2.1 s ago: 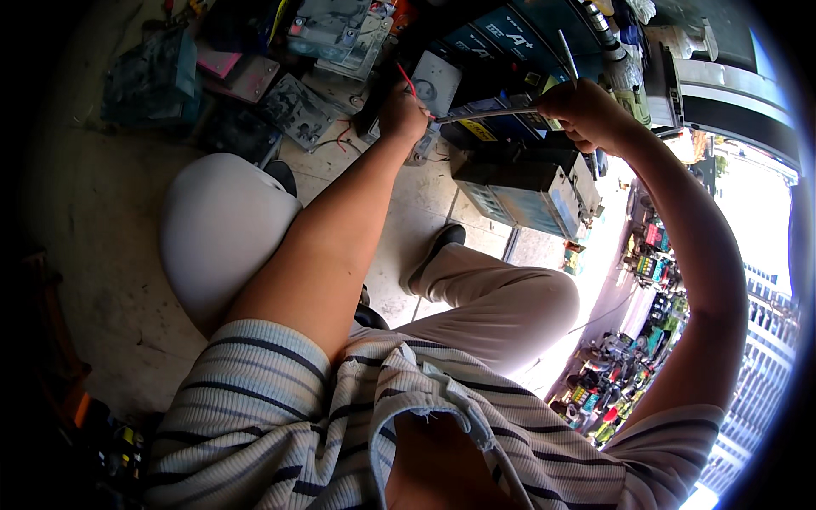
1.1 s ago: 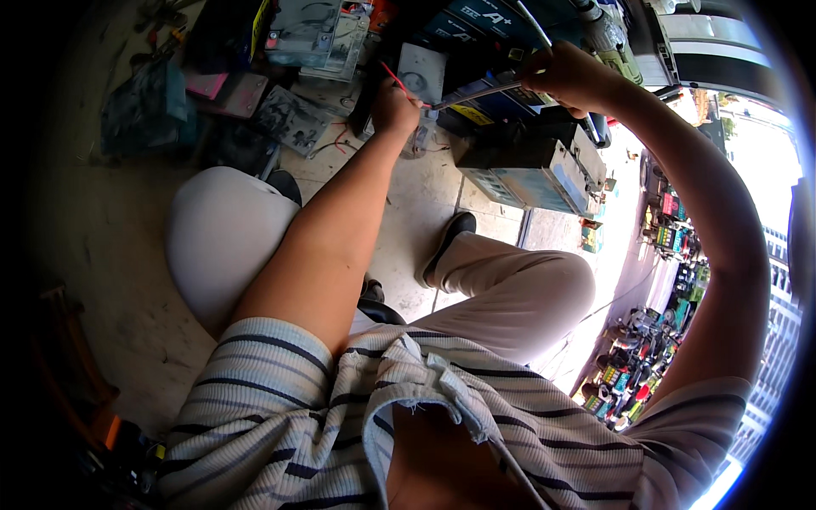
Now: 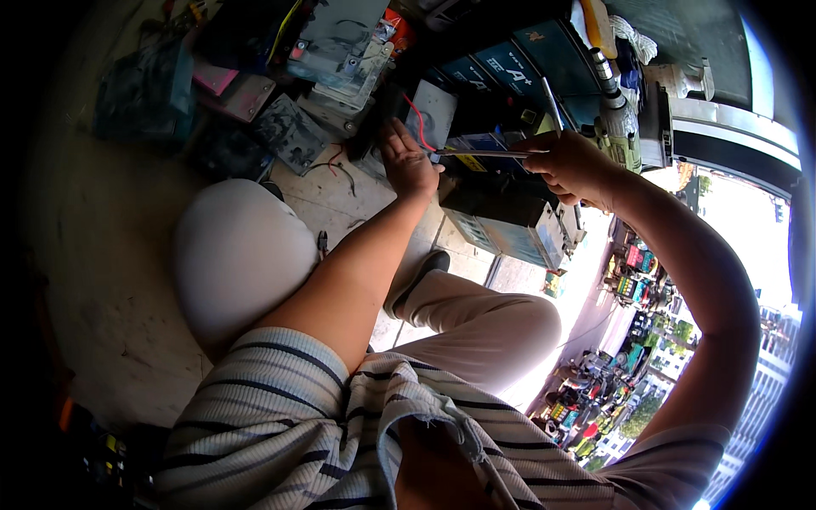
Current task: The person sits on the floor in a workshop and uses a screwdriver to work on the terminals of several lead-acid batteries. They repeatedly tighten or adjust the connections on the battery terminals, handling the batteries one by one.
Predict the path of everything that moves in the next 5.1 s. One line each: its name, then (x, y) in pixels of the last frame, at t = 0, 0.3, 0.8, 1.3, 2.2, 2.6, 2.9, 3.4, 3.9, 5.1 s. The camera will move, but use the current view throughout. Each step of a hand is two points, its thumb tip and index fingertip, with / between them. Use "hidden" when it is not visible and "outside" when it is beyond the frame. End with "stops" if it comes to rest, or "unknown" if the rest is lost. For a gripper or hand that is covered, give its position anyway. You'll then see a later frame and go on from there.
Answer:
metal T-handle socket wrench: (507, 154) (512, 155) (512, 160) (511, 186) (519, 117) (515, 116) (504, 110) (501, 106) (532, 116) (533, 112)
dusty grey lead-acid battery: (426, 117) (425, 116) (432, 116) (418, 106) (419, 98) stops
left hand: (440, 163)/(393, 121) (441, 163)/(394, 120) (440, 165)/(401, 122) (411, 153)/(395, 124) (411, 83)/(381, 77) (415, 84)/(379, 76) (415, 83)/(379, 78) (409, 102)/(384, 100) (487, 106)/(506, 118) (443, 135)/(415, 112)
right hand: (528, 165)/(512, 152) (538, 167)/(520, 157) (541, 174)/(524, 186) (537, 193)/(519, 198) (542, 124)/(530, 115) (540, 127)/(533, 119) (539, 130)/(522, 120) (543, 104)/(519, 95) (580, 112)/(557, 87) (552, 76)/(554, 75)

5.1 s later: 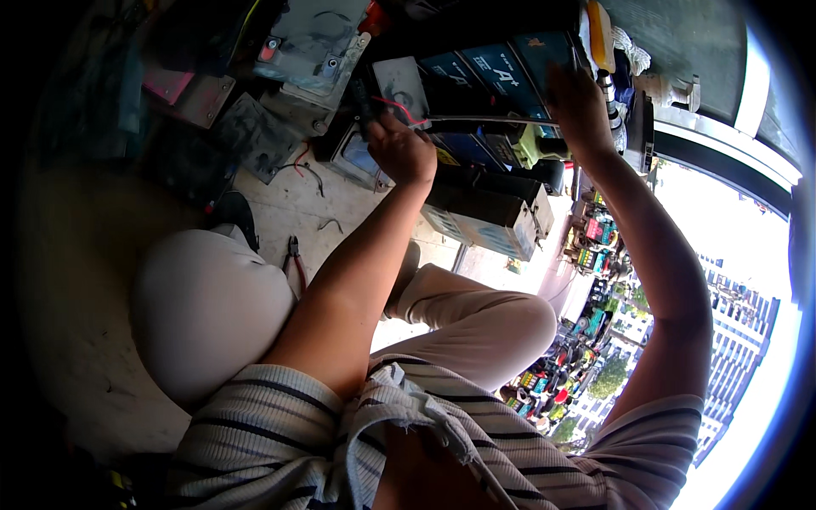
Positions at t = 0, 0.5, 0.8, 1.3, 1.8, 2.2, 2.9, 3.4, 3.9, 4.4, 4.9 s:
metal T-handle socket wrench: (523, 121) (524, 119) (533, 125) (529, 123) (457, 151) (510, 170) (523, 137) (500, 126) (510, 113) (485, 116) (530, 117)
dusty grey lead-acid battery: (395, 93) (394, 84) (396, 84) (394, 87) (382, 69) (405, 89) (390, 98) stops
left hand: (418, 132)/(390, 109) (401, 123)/(424, 79) (400, 130)/(425, 91) (398, 133)/(420, 92) (405, 134)/(418, 101) (422, 141)/(413, 109) (477, 111)/(487, 117) (477, 104)/(487, 104) (470, 102)/(477, 100) (479, 112)/(483, 106) (497, 105)/(498, 102)
right hand: (547, 86)/(550, 85) (548, 73)/(545, 71) (557, 75)/(561, 87) (550, 76)/(553, 82) (475, 146)/(468, 129) (516, 179)/(504, 174) (558, 191)/(553, 187) (508, 112)/(526, 67) (512, 193)/(516, 189) (507, 139)/(494, 124) (576, 159)/(577, 159)

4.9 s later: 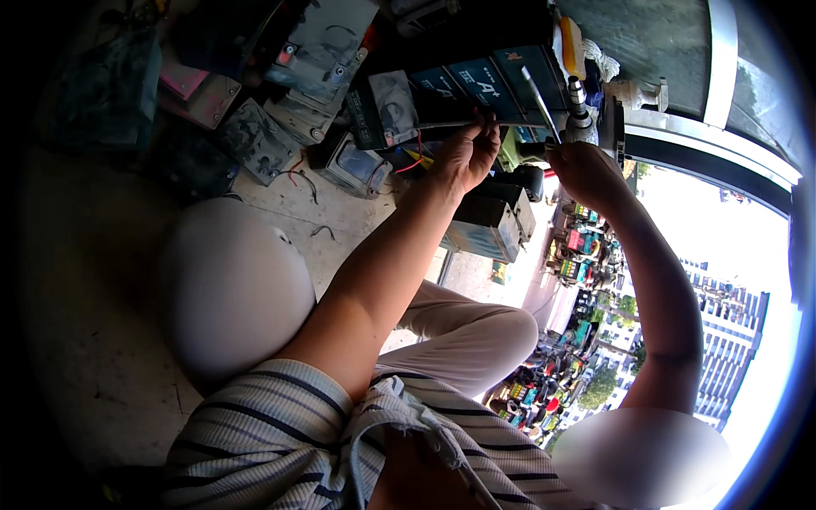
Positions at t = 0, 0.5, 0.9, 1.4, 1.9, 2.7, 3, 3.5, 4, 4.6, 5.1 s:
metal T-handle socket wrench: (513, 125) (500, 101) (502, 122) (499, 118) (482, 110) (468, 129) (500, 141) (493, 134) (488, 135) (495, 141) (511, 153)
left hand: (484, 116)/(485, 113) (474, 102)/(478, 101) (429, 134)/(449, 138) (394, 136)/(390, 128) (379, 123)/(389, 123) (440, 113)/(459, 118) (466, 124)/(463, 125) (458, 113)/(462, 121) (460, 112)/(462, 119) (467, 111)/(477, 123) (480, 121)/(487, 135)
right hand: (555, 160)/(555, 161) (533, 84)/(528, 108) (530, 129)/(516, 116) (529, 118)/(528, 112) (527, 116)/(513, 104) (497, 135)/(476, 118) (555, 198)/(530, 197) (510, 185)/(471, 154) (535, 144)/(498, 112) (522, 144)/(493, 122) (562, 144)/(544, 116)

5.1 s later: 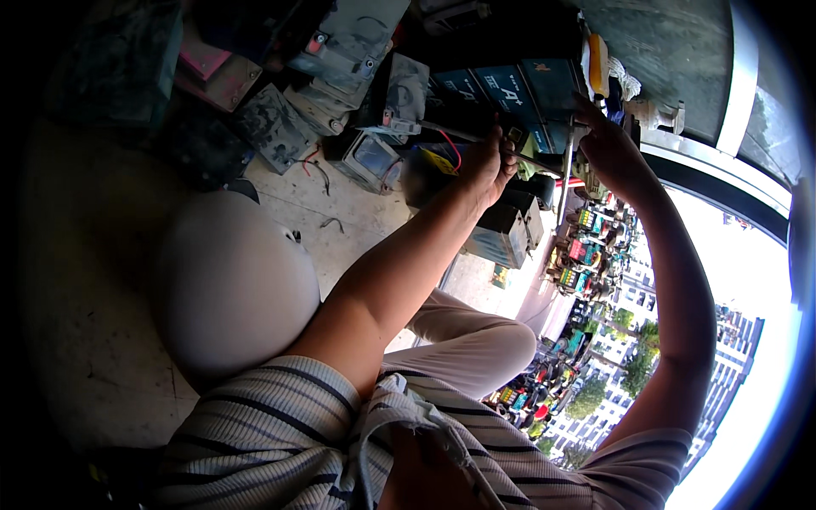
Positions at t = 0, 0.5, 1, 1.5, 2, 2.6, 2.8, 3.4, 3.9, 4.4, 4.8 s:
metal T-handle socket wrench: (528, 159) (528, 152) (529, 145) (500, 226) (470, 268) (410, 297) (449, 296) (446, 322) (443, 315) (453, 276) (477, 222)
short red wire: (453, 145) (453, 145) (453, 145) (453, 145) hidden hidden hidden hidden (372, 134) (316, 216) (311, 204)
short grey-blue wire: (375, 127) (375, 127) (375, 127) (375, 127) (375, 127) (372, 124) (371, 123) (368, 121) (361, 115) (327, 182) (320, 170)
left hand: (499, 125)/(504, 139) (498, 121)/(502, 133) (498, 121)/(502, 130) (489, 177)/(494, 182) (475, 255)/(470, 266) (348, 259)/(336, 255) (339, 243)/(328, 233) (409, 137)/(413, 126) (407, 152)/(405, 149) (379, 232)/(387, 211) (387, 295)/(386, 269)
right hand: (579, 155)/(563, 126) (581, 169)/(568, 140) (568, 181)/(558, 137) (523, 265)/(516, 209) (474, 323)/(478, 299) (414, 307)/(412, 310) (453, 317)/(448, 314) (450, 341)/(443, 335) (451, 327)/(446, 321) (462, 288)/(453, 284) (483, 231)/(482, 230)

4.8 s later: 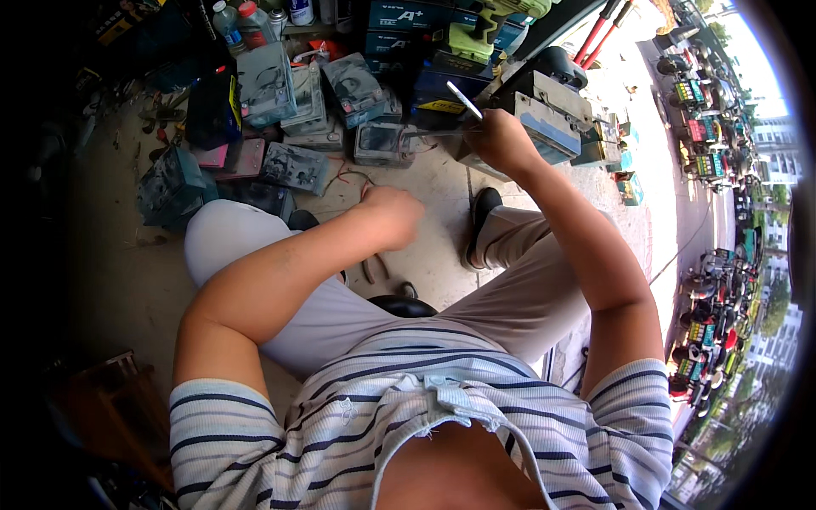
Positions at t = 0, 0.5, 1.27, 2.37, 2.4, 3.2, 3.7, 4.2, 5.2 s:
metal T-handle socket wrench: (464, 129) (443, 99) (422, 78) (432, 68) (433, 68) (398, 73) (437, 76) (391, 80) (399, 66)
left hand: (410, 238)/(404, 217) (407, 229)/(410, 222) (417, 220)/(417, 217) (422, 74)/(421, 72) (423, 74)/(422, 71) (399, 70)/(406, 64) (410, 79)/(422, 75) (412, 68)/(415, 69) (402, 73)/(404, 68)
right hand: (472, 133)/(480, 133) (445, 96)/(453, 101) (436, 80)/(441, 81) (410, 72)/(407, 77) (411, 72)/(409, 77) (407, 79)/(395, 75) (438, 38)/(426, 9) (424, 106)/(410, 107) (390, 70)/(396, 63)

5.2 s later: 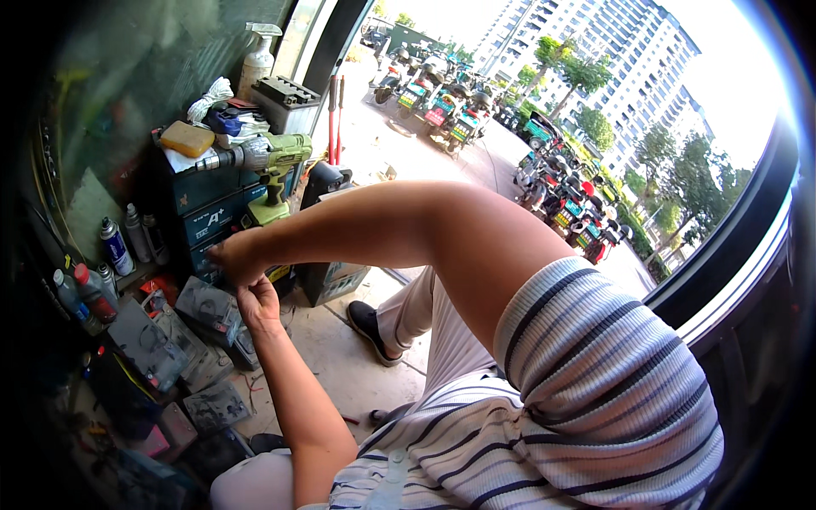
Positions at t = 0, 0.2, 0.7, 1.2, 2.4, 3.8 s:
metal T-handle socket wrench: (237, 265) (252, 261) (249, 264) (242, 274) (256, 264) (301, 306)
left hand: (242, 270)/(240, 265) (254, 262)/(259, 260) (243, 264)/(248, 259) (250, 267)/(249, 263) (262, 256)/(266, 254) (281, 295)/(288, 294)
right hand: (236, 273)/(235, 265) (272, 289)/(270, 283) (255, 296)/(244, 291) (254, 279)/(237, 270) (274, 290)/(247, 290) (375, 241)/(367, 240)

